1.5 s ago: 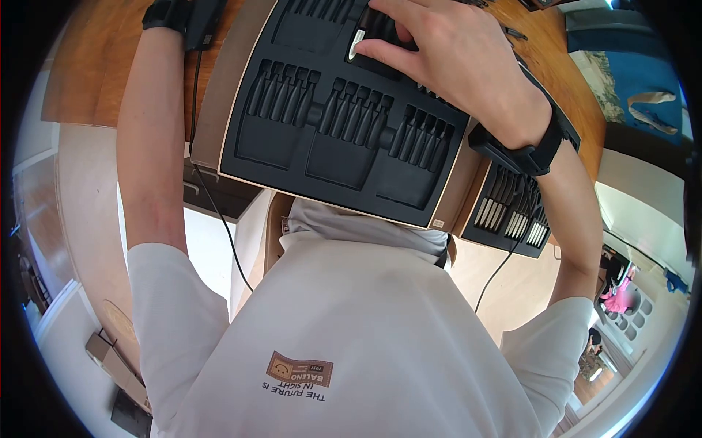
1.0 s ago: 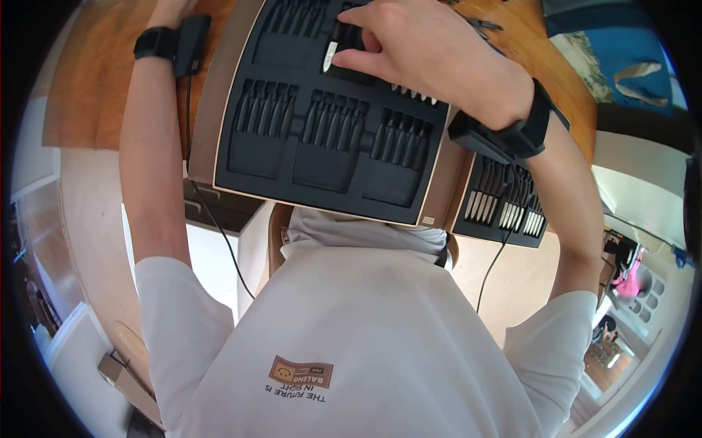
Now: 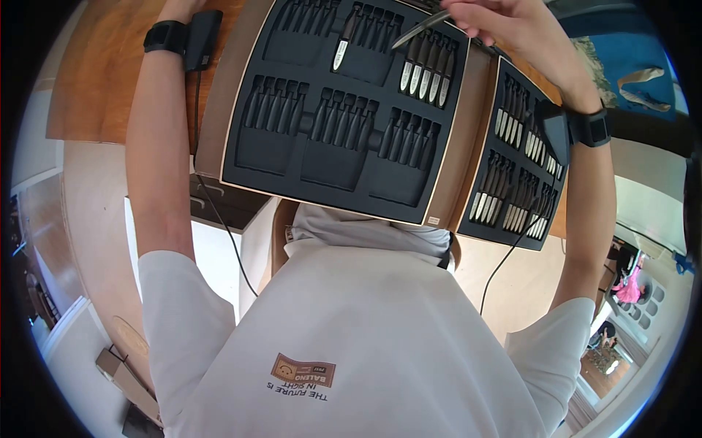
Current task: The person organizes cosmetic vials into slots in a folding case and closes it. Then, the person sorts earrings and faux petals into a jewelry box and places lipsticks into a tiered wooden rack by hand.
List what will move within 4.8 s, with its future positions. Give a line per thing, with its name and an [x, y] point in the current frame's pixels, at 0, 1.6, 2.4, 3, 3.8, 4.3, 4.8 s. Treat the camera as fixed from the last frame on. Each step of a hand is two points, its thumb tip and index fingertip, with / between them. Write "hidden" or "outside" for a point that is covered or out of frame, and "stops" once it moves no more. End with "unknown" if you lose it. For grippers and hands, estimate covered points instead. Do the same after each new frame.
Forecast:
dark vial with silver end: [421, 27] [354, 42] stops
right hand: [458, 6]/[444, 10] [368, 61]/[393, 43] [461, 16]/[460, 7] [485, 10]/[487, 5] [381, 4]/[405, 12] outside/[393, 8] outside/[409, 8]

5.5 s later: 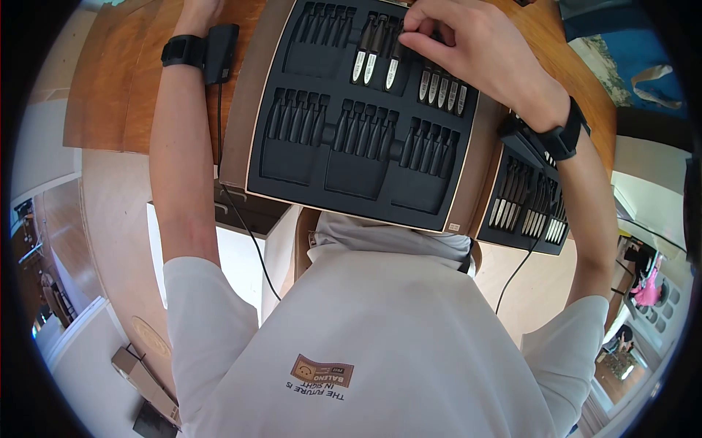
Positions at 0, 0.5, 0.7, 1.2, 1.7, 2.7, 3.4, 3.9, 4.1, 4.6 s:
right hand: [415, 35]/[421, 28] [426, 68]/[409, 47] [422, 74]/[408, 51] [431, 78]/[418, 67] outside [398, 22]/[395, 21] [405, 60]/[402, 34] [411, 59]/[398, 46] [411, 66]/[395, 46] [401, 67]/[376, 46]

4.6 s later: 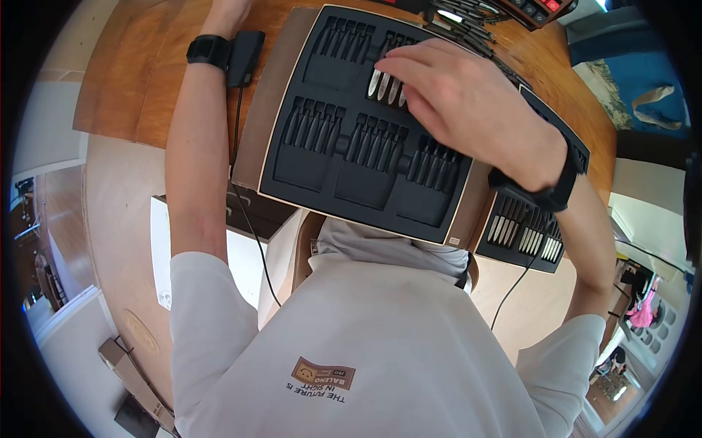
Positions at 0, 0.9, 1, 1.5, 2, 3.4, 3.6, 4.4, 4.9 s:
right hand: [416, 86]/[394, 65] [422, 124]/[392, 85] [426, 124]/[396, 85] [429, 114]/[403, 80] [485, 34]/[478, 23] [429, 67]/[435, 45] [429, 75]/[443, 50] [457, 71]/[462, 63] [597, 108]/[583, 94]

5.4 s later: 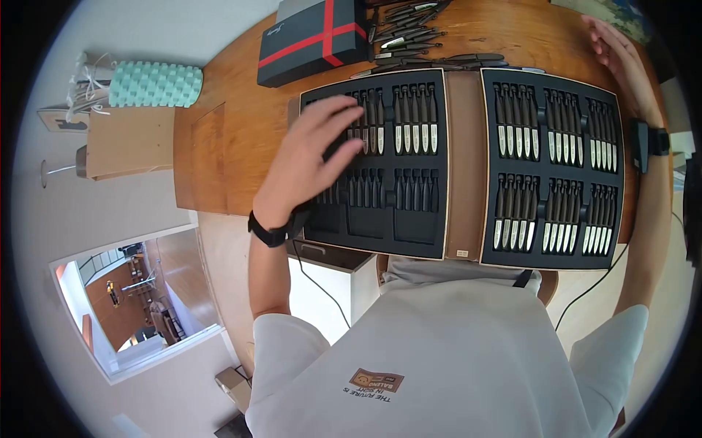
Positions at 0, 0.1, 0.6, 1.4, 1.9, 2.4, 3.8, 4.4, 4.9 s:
left hand: [348, 137]/[350, 110] [359, 149]/[363, 114] [368, 147]/[372, 114] [367, 136]/[374, 116] [377, 185]/[377, 152] [378, 172]/[378, 145] [356, 108]/[354, 102] [458, 72]/[451, 60] [307, 108]/[311, 91]

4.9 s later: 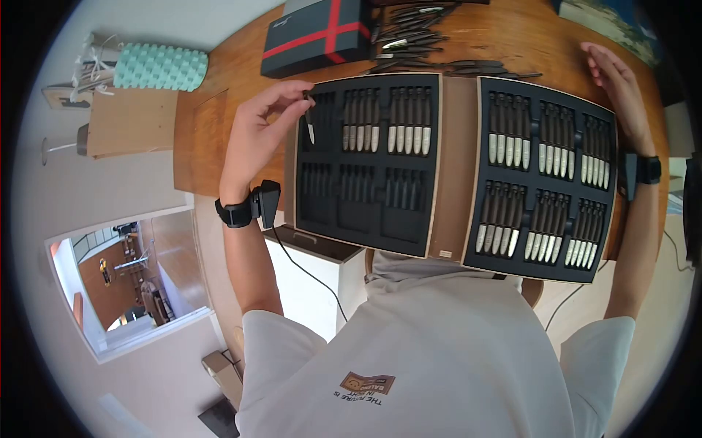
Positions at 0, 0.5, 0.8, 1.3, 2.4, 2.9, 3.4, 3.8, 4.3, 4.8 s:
left hand: [305, 103]/[311, 87] [307, 121]/[309, 97] [309, 133]/[307, 101] [302, 137]/[304, 113] [421, 62]/[421, 53] [367, 42]/[373, 27] [296, 106]/[302, 94] [315, 124]/[315, 101] [309, 145]/[316, 108] [311, 161]/[316, 136]

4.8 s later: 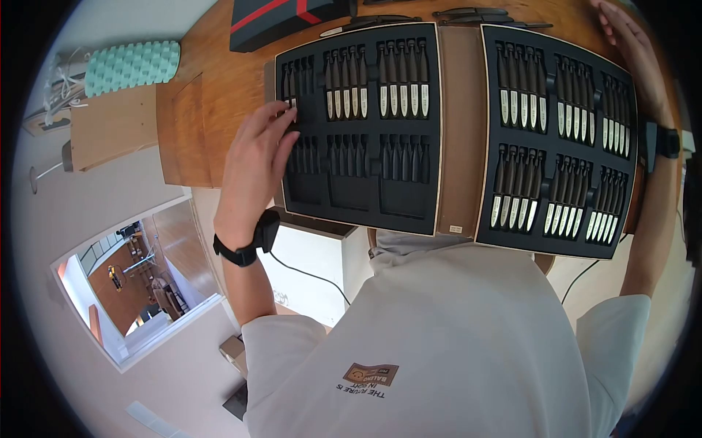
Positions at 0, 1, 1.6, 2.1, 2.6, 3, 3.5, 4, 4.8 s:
left hand: [293, 136]/[295, 108] [373, 16]/[374, 5] [271, 70]/[277, 58] [299, 94]/[298, 63] [296, 107]/[296, 79] [295, 108]/[296, 79] [284, 103]/[294, 79] [298, 138]/[302, 119] [400, 12]/[404, 1]

